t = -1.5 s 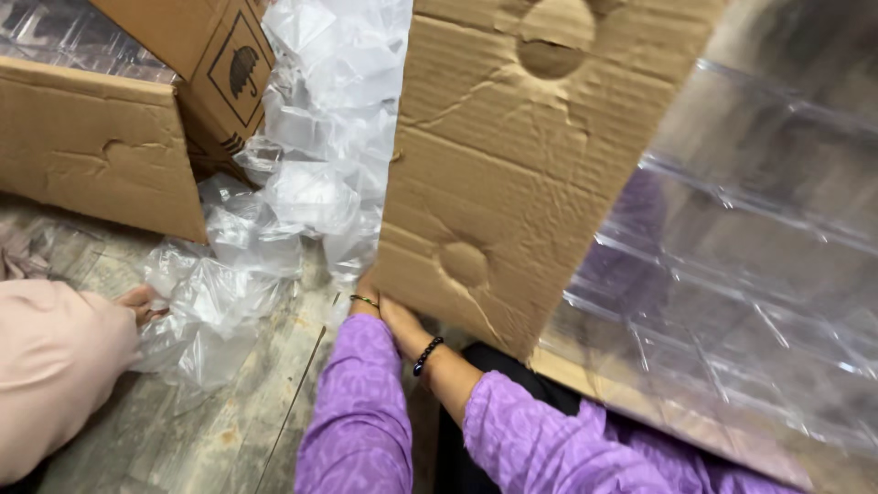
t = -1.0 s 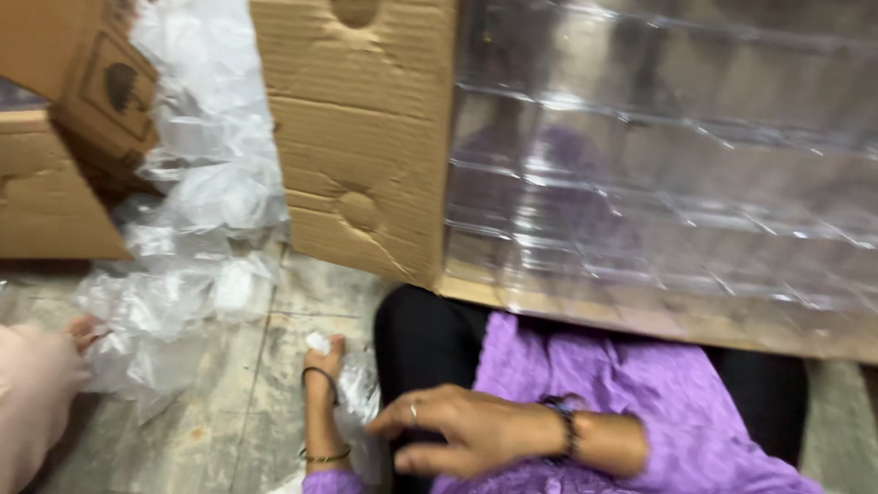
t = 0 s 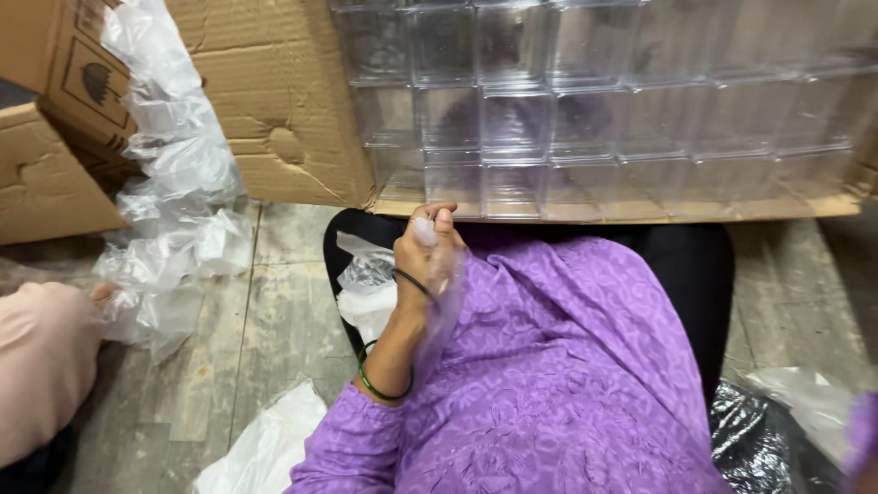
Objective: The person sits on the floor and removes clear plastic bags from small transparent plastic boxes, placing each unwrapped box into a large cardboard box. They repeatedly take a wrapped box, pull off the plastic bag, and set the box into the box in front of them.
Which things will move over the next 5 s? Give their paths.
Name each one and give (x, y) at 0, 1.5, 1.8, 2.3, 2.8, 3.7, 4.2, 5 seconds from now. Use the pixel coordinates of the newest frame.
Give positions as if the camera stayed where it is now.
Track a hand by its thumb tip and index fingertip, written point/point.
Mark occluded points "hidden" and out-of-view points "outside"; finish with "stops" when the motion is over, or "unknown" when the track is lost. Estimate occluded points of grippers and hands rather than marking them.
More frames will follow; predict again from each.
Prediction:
bunch of clear plastic bags: (405, 288) (441, 304) (463, 317) (460, 187) (456, 200) (381, 417) (337, 333) (404, 280)
small clear plastic box: (517, 128) (517, 128) (517, 128) (505, 121) (500, 157) (450, 352) (307, 265) hidden
left hand: (447, 211)/(452, 206) (485, 245)/(477, 270) (464, 255)/(480, 267) (464, 114)/(467, 119) (472, 123)/(483, 124) (416, 341)/(427, 326) (303, 257)/(303, 271) (432, 230)/(439, 213)

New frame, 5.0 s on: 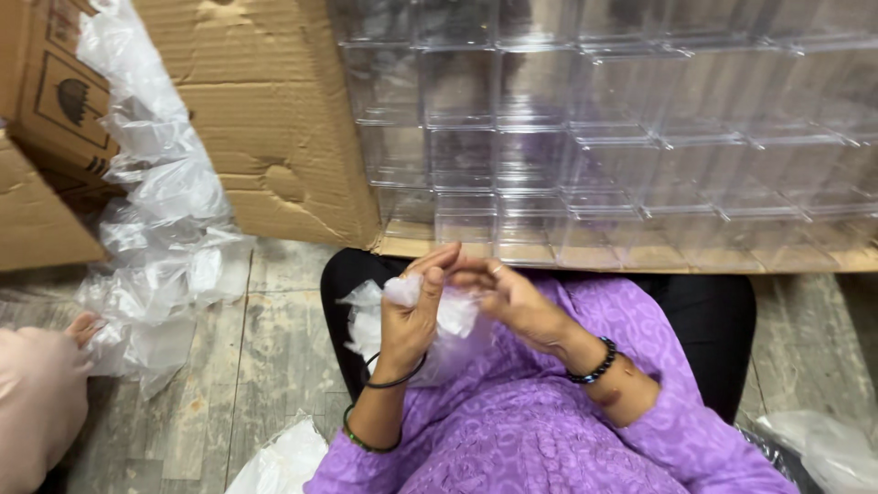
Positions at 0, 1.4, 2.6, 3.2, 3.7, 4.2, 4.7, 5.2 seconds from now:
bunch of clear plastic bags: (412, 327) (426, 374) (422, 409) (336, 378) (422, 305) (499, 315) (496, 318) (496, 323)
small clear plastic box: (528, 231) (528, 231) (456, 372) (293, 298) (293, 261) stops
left hand: (441, 275)/(447, 252) (420, 317)/(437, 325) (435, 352)/(466, 353) (287, 297)/(313, 302) (377, 247)/(396, 221) (507, 271)/(503, 270) (507, 275)/(501, 263) (510, 269)/(504, 274)
right hand: (478, 286)/(471, 273) (512, 303)/(507, 298) (468, 279)/(466, 280) (497, 297)/(507, 300) (438, 289)/(431, 244) (537, 269)/(534, 259) (538, 269)/(533, 272) (536, 268)/(535, 276)

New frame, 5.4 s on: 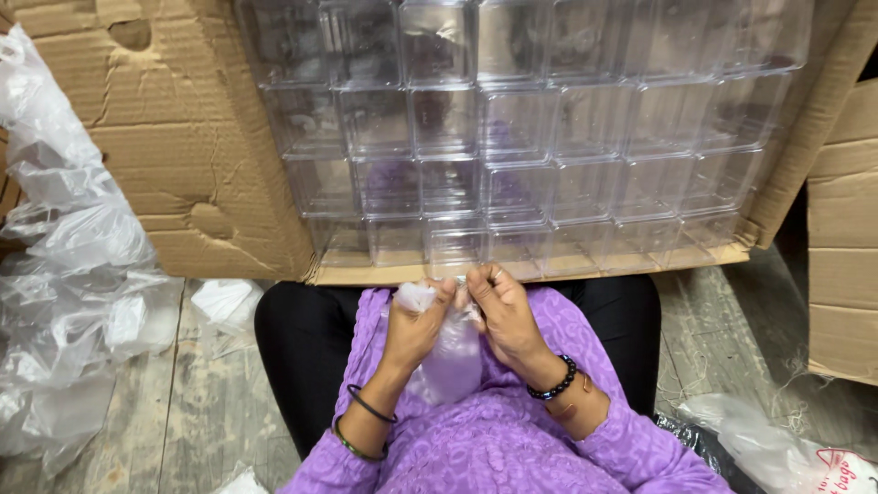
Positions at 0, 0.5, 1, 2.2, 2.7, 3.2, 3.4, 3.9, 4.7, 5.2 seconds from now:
bunch of clear plastic bags: (442, 346) (423, 247) (452, 195) (372, 371) (337, 333) (303, 296) (290, 281) (389, 300) (419, 334) (395, 373)
small clear plastic box: (519, 126) (519, 126) (506, 126) (317, 364) hidden hidden hidden hidden (228, 319) (228, 319)
small clear plastic box: hidden hidden (770, 30) (770, 30) (770, 30) (745, 36) (752, 38) (782, 26) (551, 250) (473, 295)
left hand: (450, 288)/(453, 301) (438, 192)/(444, 182) (470, 108)/(465, 110) (359, 325)/(370, 326) (304, 309)/(304, 309) (321, 277)/(317, 278) (329, 260)/(326, 255) (420, 266)/(419, 257) (482, 299)/(470, 227) (422, 287)/(421, 227)
right hand: (476, 276)/(472, 285) (543, 181)/(546, 170) (544, 106)/(545, 92) (404, 299)/(418, 292) (499, 244)/(505, 232) (692, 65)/(795, 15) (708, 63)/(796, 18) (738, 73)/(818, 12) (560, 286)/(587, 213) (490, 327)/(510, 248)

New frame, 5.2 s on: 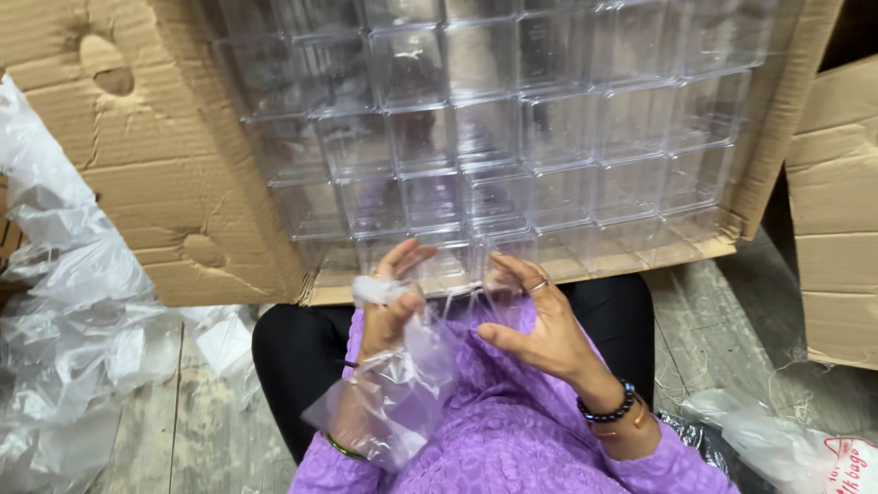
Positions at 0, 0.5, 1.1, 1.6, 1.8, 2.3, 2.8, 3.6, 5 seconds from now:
bunch of clear plastic bags: (391, 387) (399, 383) (392, 399) (411, 412) (404, 413) (406, 412) (407, 411) (420, 404) (387, 430)
small clear plastic box: (460, 305) (455, 306) (456, 335) (449, 334) (449, 339) (453, 339) (453, 338) (451, 330) (431, 326)
left hand: (412, 300)/(410, 241) (453, 330)/(434, 258) (435, 328)/(442, 289) (463, 386)/(434, 286) (465, 388)/(436, 284) (463, 385)/(440, 285) (464, 388)/(440, 286) (462, 372)/(436, 287) (444, 364)/(410, 288)
right hand: (480, 335)/(495, 256) (468, 355)/(478, 277) (469, 393)/(469, 305) (475, 386)/(475, 300) (478, 389)/(478, 308) (478, 391)/(474, 314) (478, 391)/(473, 316) (464, 378)/(471, 310) (451, 374)/(443, 302)

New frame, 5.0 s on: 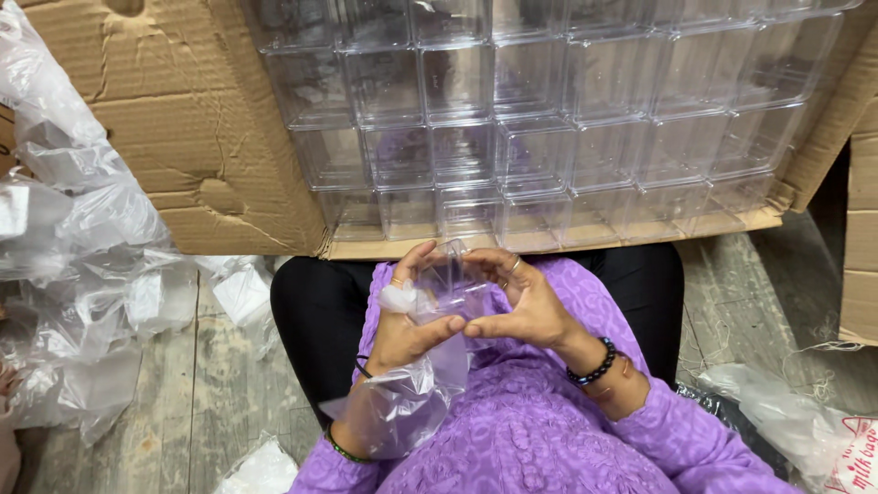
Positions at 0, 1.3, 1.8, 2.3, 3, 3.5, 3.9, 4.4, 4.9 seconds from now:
bunch of clear plastic bags: (405, 384) (389, 303) (381, 305) (387, 317) (400, 318) (422, 234) (416, 218) (426, 359) (295, 353)
small clear plastic box: (453, 284) (463, 168) (463, 168) (463, 168) (463, 168) (460, 176) (450, 185) (494, 331) (246, 283)
left hand: (465, 323)/(431, 244) (440, 249)/(433, 255) (437, 252)/(441, 254) (450, 245)/(444, 267) (449, 246)/(440, 273) (414, 189)/(415, 178) (399, 184)/(420, 179) (437, 317)/(450, 307) (256, 285)/(249, 311)
right hand: (471, 333)/(465, 260) (458, 203)/(452, 165) (474, 255)/(464, 239) (472, 256)/(466, 256) (489, 239)/(485, 246) (499, 172)/(502, 161) (499, 161)/(500, 185) (438, 232)/(434, 247) (425, 271)/(429, 273)

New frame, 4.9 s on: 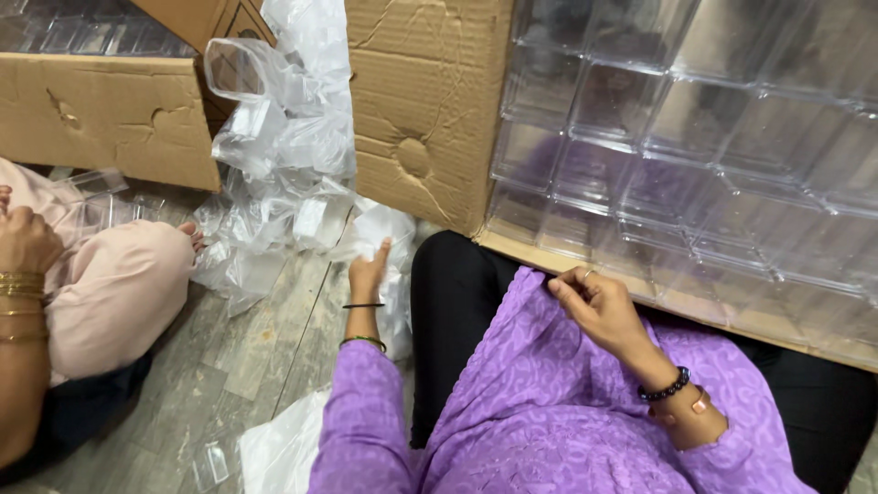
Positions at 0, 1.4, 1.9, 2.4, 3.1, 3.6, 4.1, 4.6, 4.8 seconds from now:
bunch of clear plastic bags: (392, 309) (524, 362) (549, 342) (538, 357) (545, 285) (519, 390) (375, 346) (427, 277) (479, 286)
small clear plastic box: (380, 233) (397, 241) (397, 241) (397, 241) (397, 241) (397, 241) hidden hidden hidden
small clear plastic box: (576, 240) (576, 240) (576, 240) (576, 240) (576, 270) (593, 329) (351, 252) (390, 229) (390, 229)
left hand: (384, 238)/(369, 257) (547, 306)/(558, 320) (596, 304)/(567, 311) (551, 314)/(562, 321) (546, 263)/(553, 252) (550, 371)/(563, 370) (342, 246)/(370, 257) (396, 226)/(404, 224) (482, 237)/(488, 220)
right hand: (555, 287)/(556, 291) (646, 319)/(641, 328) (610, 308)/(598, 297) (631, 330)/(630, 325) (634, 283)/(627, 288) (606, 325)/(600, 303) (578, 308)/(583, 308) (561, 295)/(564, 289) (524, 291)/(524, 255)

